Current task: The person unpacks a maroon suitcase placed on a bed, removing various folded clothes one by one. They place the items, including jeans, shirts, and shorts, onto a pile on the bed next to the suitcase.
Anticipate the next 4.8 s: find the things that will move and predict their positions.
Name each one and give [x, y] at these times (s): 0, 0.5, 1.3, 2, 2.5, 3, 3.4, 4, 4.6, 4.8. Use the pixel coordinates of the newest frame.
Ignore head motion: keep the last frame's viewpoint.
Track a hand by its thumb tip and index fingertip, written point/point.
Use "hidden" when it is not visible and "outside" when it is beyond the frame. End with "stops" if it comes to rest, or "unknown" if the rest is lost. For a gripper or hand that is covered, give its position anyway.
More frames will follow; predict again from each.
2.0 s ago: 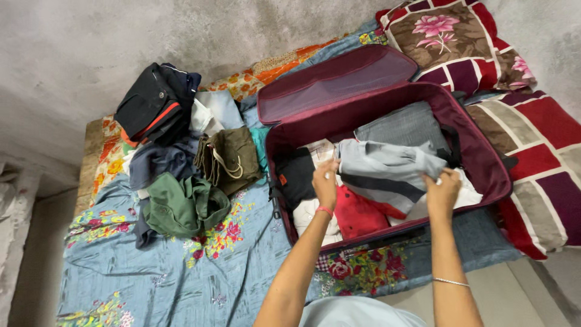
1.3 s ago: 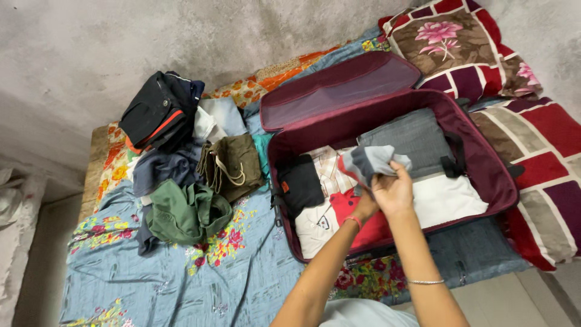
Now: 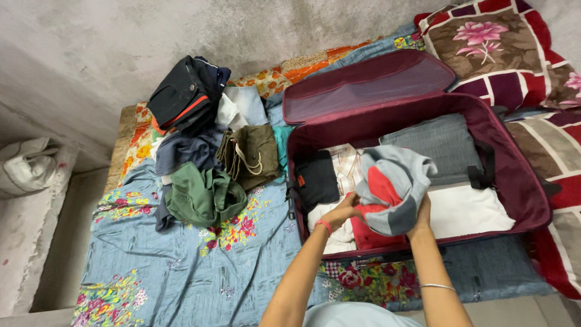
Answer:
grey shirt with red and dark stripes: [392, 189] [391, 199] [295, 181] [209, 162] [212, 168] [215, 178] [209, 174] stops
left hand: [361, 214]/[358, 189] [369, 203]/[372, 194] [285, 186]/[288, 180] [189, 172]/[172, 157] [232, 202]/[225, 177] [239, 204]/[231, 188] [231, 201]/[227, 185] [244, 193]/[240, 171] [278, 200]/[278, 173] [294, 199]/[294, 173]
right hand: [421, 183]/[403, 177] [416, 188]/[401, 184] [331, 183]/[326, 178] [232, 153]/[241, 128] [228, 193]/[226, 166] [234, 195]/[227, 175] [228, 197]/[224, 175] [247, 190]/[251, 167] [287, 192]/[290, 168] [299, 193]/[304, 168]

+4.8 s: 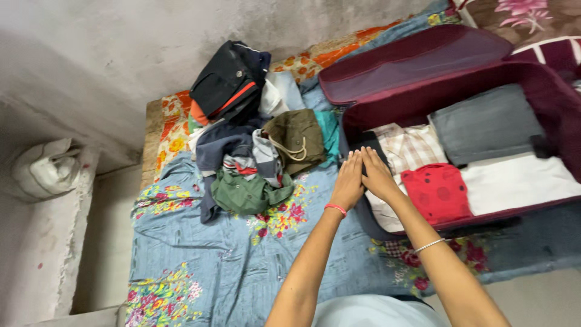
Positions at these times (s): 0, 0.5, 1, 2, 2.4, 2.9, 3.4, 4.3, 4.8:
red polka-dot shirt: [436, 193] [436, 193] [436, 193] [428, 197] [436, 188] [414, 167] [364, 157] [274, 144] [260, 138]
left hand: [358, 180]/[358, 152] [413, 175]/[416, 149] [418, 194]/[405, 174] [421, 209]/[411, 208] [408, 176]/[415, 180] [379, 169]/[384, 172] [337, 158]/[342, 151] [231, 149]/[235, 145] [214, 121]/[212, 114]
right hand: [360, 174]/[365, 147] [410, 172]/[417, 144] [431, 187]/[439, 167] [444, 202]/[444, 190] [461, 177]/[451, 174] [449, 161]/[434, 150] [397, 144]/[383, 139] [306, 103]/[297, 104] [289, 119]/[286, 116]

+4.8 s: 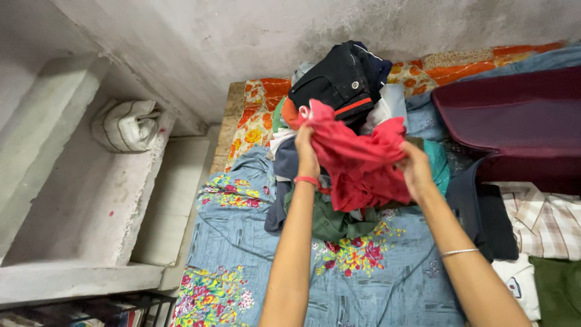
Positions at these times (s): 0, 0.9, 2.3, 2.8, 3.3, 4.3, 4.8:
black folded T-shirt: [473, 210] [473, 210] [473, 210] [473, 210] [477, 211] [490, 247] [498, 251]
left hand: [309, 126]/[307, 117] [372, 193]/[347, 178] [486, 248]/[466, 227] [500, 261]/[489, 236] [501, 264]/[491, 240] [466, 244]/[464, 244] [474, 237]/[457, 229]
right hand: [403, 146]/[398, 140] [396, 192]/[408, 168] [502, 255]/[498, 244] [489, 242]/[497, 234] [484, 236]/[493, 235] [519, 277]/[525, 255] [552, 266]/[550, 258]

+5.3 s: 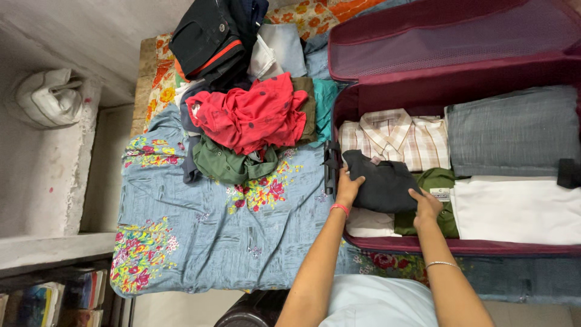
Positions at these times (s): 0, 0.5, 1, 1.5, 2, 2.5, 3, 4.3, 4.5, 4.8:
black folded T-shirt: [381, 183] [387, 180] [394, 164] [352, 151] [297, 156] [251, 158] [208, 148] [227, 111] [225, 110] [229, 112]
left hand: [364, 177]/[351, 165] [364, 177]/[354, 165] [364, 152]/[357, 147] [312, 140]/[305, 134] [268, 149]/[259, 144] [228, 153]/[220, 149] [187, 149]/[180, 148] [252, 123]/[240, 105] [253, 124]/[240, 107] [256, 131]/[239, 109]
right hand: [408, 190]/[415, 185] [422, 186]/[429, 182] [439, 168]/[445, 166] [400, 147]/[406, 145] [339, 146]/[343, 144] [287, 155]/[292, 145] [244, 145]/[247, 131] [251, 127]/[252, 98] [251, 129]/[252, 100] [259, 132]/[257, 103]

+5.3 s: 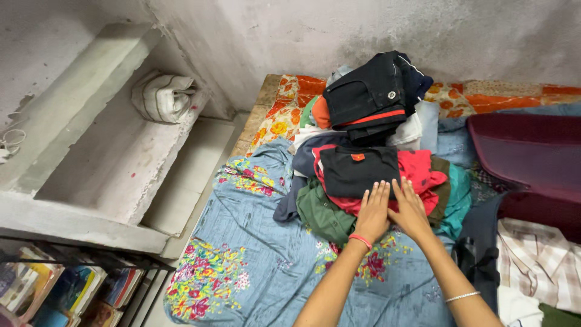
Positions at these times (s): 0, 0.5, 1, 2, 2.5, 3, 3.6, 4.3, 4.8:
left hand: [384, 215]/[387, 184] [396, 230]/[405, 199] [439, 260]/[455, 229] [547, 317]/[563, 282] [564, 317]/[565, 283] outside outside outside [552, 305]/[537, 292]
right hand: [386, 209]/[395, 179] [397, 227]/[412, 196] [440, 257]/[460, 224] [573, 316]/outside outside outside outside outside outside

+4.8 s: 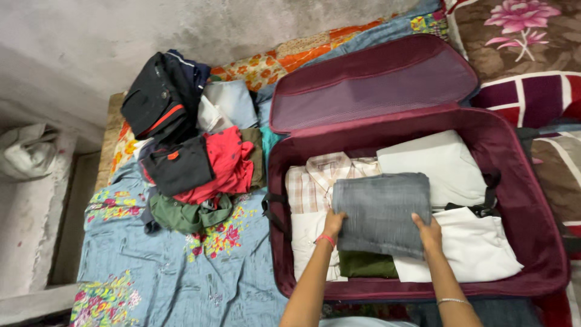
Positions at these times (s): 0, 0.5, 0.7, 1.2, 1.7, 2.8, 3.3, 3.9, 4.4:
grey jeans: [382, 213] [381, 217] [380, 214] [365, 202] [320, 193] [167, 213] [95, 191] [137, 186] [137, 186]
left hand: [346, 212]/[343, 205] [343, 220]/[337, 213] [342, 221]/[336, 214] [318, 206]/[315, 199] [258, 195]/[259, 189] [107, 231]/[107, 226] [23, 217]/[22, 212] [183, 205]/[169, 184] [172, 199]/[160, 179]
right hand: [411, 212]/[420, 211] [413, 216]/[422, 214] [413, 214]/[420, 214] [398, 204]/[406, 204] [360, 189]/[363, 197] [188, 198]/[194, 199] [123, 168]/[129, 166] [192, 191]/[185, 165] [202, 184]/[200, 168]

